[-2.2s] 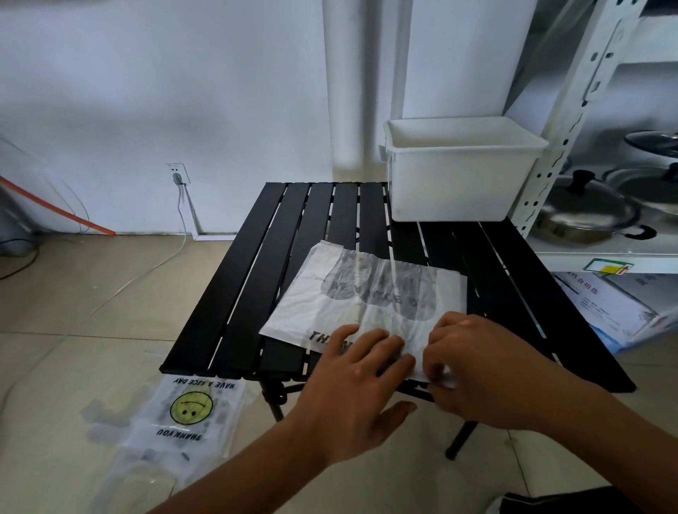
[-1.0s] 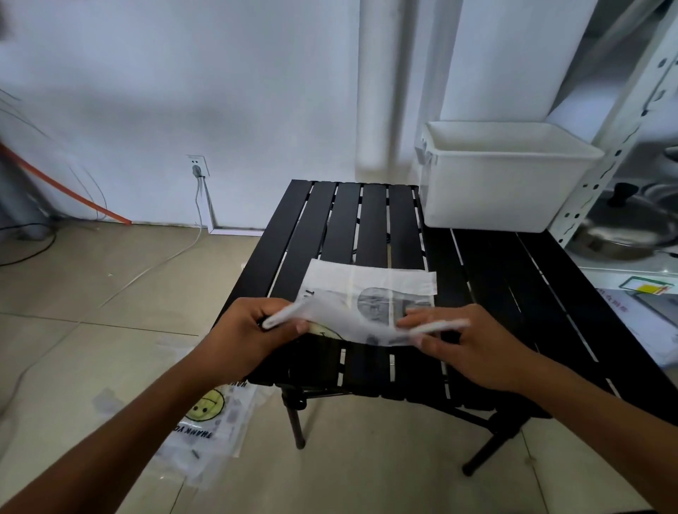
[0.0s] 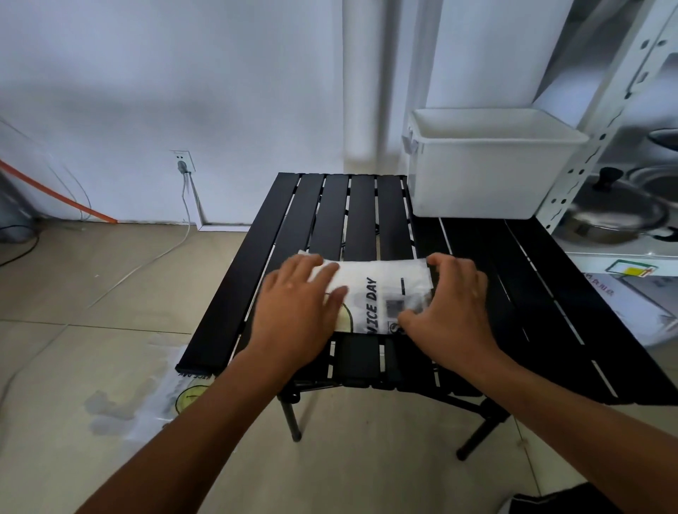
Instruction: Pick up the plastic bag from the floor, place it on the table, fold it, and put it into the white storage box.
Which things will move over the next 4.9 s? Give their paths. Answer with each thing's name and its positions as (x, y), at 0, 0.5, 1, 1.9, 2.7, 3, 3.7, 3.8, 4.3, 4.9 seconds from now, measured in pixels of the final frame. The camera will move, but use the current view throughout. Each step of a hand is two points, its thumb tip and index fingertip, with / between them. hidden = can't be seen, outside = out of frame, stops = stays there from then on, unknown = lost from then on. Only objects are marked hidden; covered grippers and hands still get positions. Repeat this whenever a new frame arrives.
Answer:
white smiley-face plastic bag: (360, 296) (359, 296) (365, 294) (490, 105) hidden hidden hidden hidden hidden hidden
left hand: (341, 286)/(335, 260) (349, 302)/(351, 273) (323, 280)/(301, 283) (434, 90)/(431, 114) (444, 100)/(415, 85) (428, 103)/(400, 71) (28, 176)/outside outside (31, 330)/outside (140, 452)/(112, 449)
right hand: (408, 312)/(426, 262) (385, 291)/(397, 260) (403, 294)/(421, 262) (550, 105)/(557, 111) (532, 114)/(538, 114) (479, 107)/(504, 82) (100, 172)/(137, 105) (43, 191)/(78, 120) (49, 336)/(60, 285) (183, 454)/(191, 422)

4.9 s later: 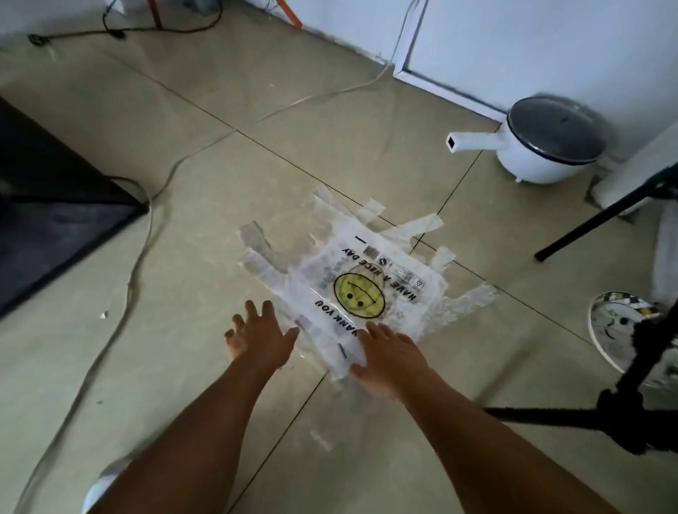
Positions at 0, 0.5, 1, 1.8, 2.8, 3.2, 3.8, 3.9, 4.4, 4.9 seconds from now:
white smiley-face plastic bag: (358, 296) (358, 296) (360, 296) (372, 297) hidden hidden outside outside outside outside
left hand: (296, 324)/(266, 301) (279, 344)/(252, 325) (307, 321)/(276, 300) (388, 228)/(386, 241) unknown
right hand: (349, 361)/(358, 323) (352, 376)/(362, 344) (356, 379)/(362, 342) (362, 284)/(378, 260) unknown

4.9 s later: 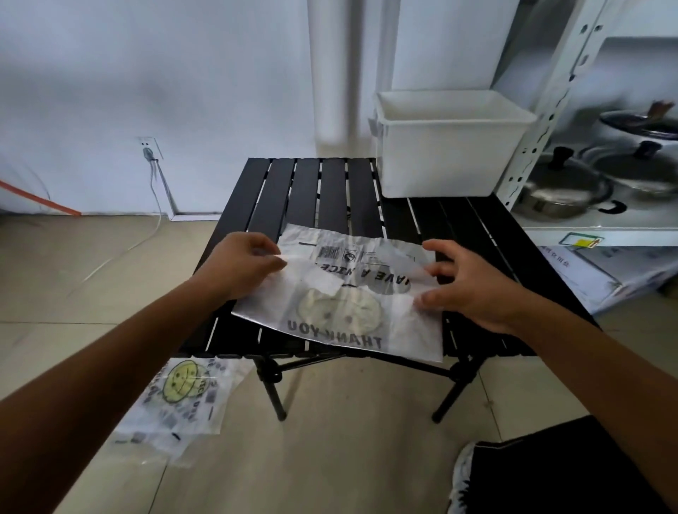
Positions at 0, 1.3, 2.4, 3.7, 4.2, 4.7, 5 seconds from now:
white smiley-face plastic bag: (347, 297) (344, 283) (339, 308) (341, 279) (340, 285) (355, 272) (393, 208)
left hand: (285, 258)/(281, 262) (387, 365)/(381, 322) (272, 323)/(296, 299) (345, 289)/(341, 260) (312, 282)/(283, 261) (313, 255)/(311, 265) (345, 196)/(345, 210)
right hand: (415, 306)/(418, 249) (413, 359)/(416, 351) (384, 342)/(359, 302) (359, 272)/(363, 244) (369, 283)/(381, 249) (389, 269)/(413, 237) (434, 214)/(432, 231)

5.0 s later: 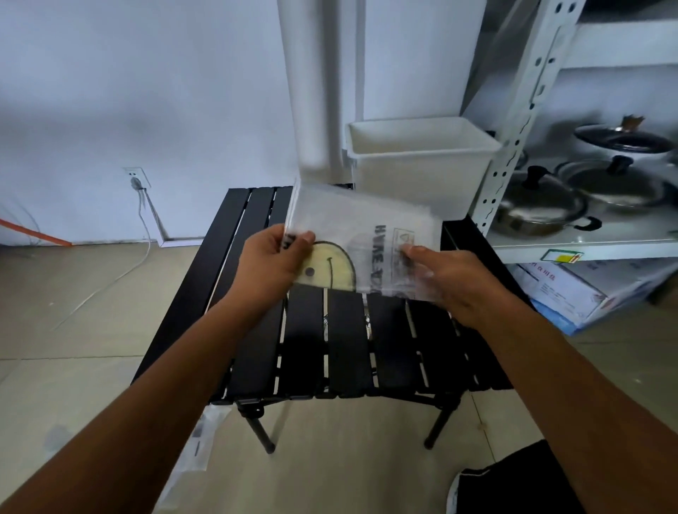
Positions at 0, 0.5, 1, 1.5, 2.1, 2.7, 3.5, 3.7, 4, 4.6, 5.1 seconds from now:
white smiley-face plastic bag: (360, 244) (410, 130) (406, 145) hidden hidden hidden hidden hidden hidden hidden hidden
white smiley-face plastic bag: (199, 440) (199, 440) (199, 440) (199, 440) (199, 440) (199, 440) (199, 440) (183, 418) (160, 421) (130, 276) (351, 293)
left hand: (310, 235)/(311, 249) (360, 118)/(357, 135) (372, 136)/(352, 133) (326, 134)/(300, 92) outside (56, 420)/(38, 393) (189, 474)/(177, 445) (168, 450)/(170, 449) (118, 419)/(123, 430) (39, 331)/(85, 297) (279, 317)/(290, 298)
right hand: (401, 248)/(403, 262) (459, 111)/(470, 108) (457, 132)/(459, 121) (329, 144)/(354, 94) outside (80, 424)/(80, 370) (198, 461)/(196, 457) (169, 435)/(169, 427) (110, 412)/(176, 377) (115, 262)/(114, 275) (372, 252)/(383, 248)

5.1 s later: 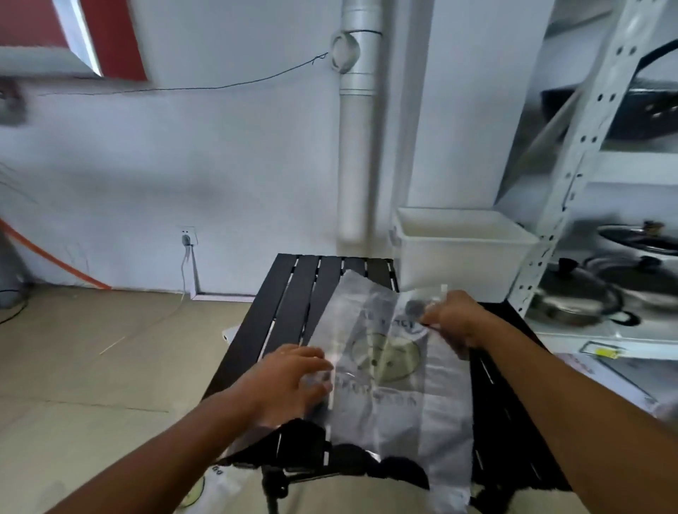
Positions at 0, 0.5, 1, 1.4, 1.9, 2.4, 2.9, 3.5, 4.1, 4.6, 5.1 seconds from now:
white smiley-face plastic bag: (387, 366) (378, 382) (372, 385) (375, 363) (380, 361) (383, 360) (377, 354) (380, 355) (383, 346) (371, 375) (359, 368)
left hand: (332, 381)/(340, 364) outside/(331, 411) (305, 427)/(300, 441) (290, 334)/(313, 345) (309, 349)/(297, 343) (328, 315)/(313, 307) (394, 403)/(385, 357) (397, 415)/(402, 384) (408, 411)/(407, 381) (316, 417)/(342, 400) (308, 392)/(318, 382)
right hand: (419, 325)/(429, 323) outside/(425, 393) (437, 445)/(425, 444) (434, 369)/(437, 379) (449, 370)/(446, 379) (454, 350)/(466, 339) (404, 371)/(401, 338) (420, 414)/(430, 363) (442, 394)/(451, 400) (422, 436)/(414, 366) (405, 416)/(392, 380)

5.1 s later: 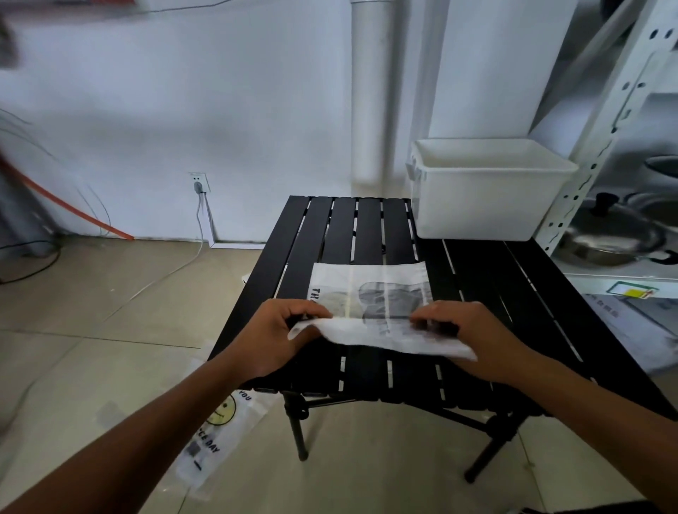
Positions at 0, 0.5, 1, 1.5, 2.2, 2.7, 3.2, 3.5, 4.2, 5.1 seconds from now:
white smiley-face plastic bag: (373, 306) (369, 287) (368, 291) (365, 285) (367, 291) (372, 285) (445, 228) (495, 155) (469, 159) hidden
left hand: (321, 327)/(332, 317) (312, 280)/(308, 277) (314, 283)/(303, 280) (361, 276)/(364, 258) (346, 284)/(327, 265) (341, 270)/(332, 276) (405, 208)/(404, 215) (441, 137)/(441, 152) (440, 153)/(414, 151) (215, 171)/(177, 106)
right hand: (418, 349)/(406, 315) (418, 300)/(423, 295) (415, 304)/(427, 285) (367, 277)/(364, 255) (392, 284)/(411, 259) (408, 273)/(434, 253) (480, 238)/(485, 242) (542, 160)/(554, 157) (526, 156)/(530, 144) (231, 177)/(251, 113)

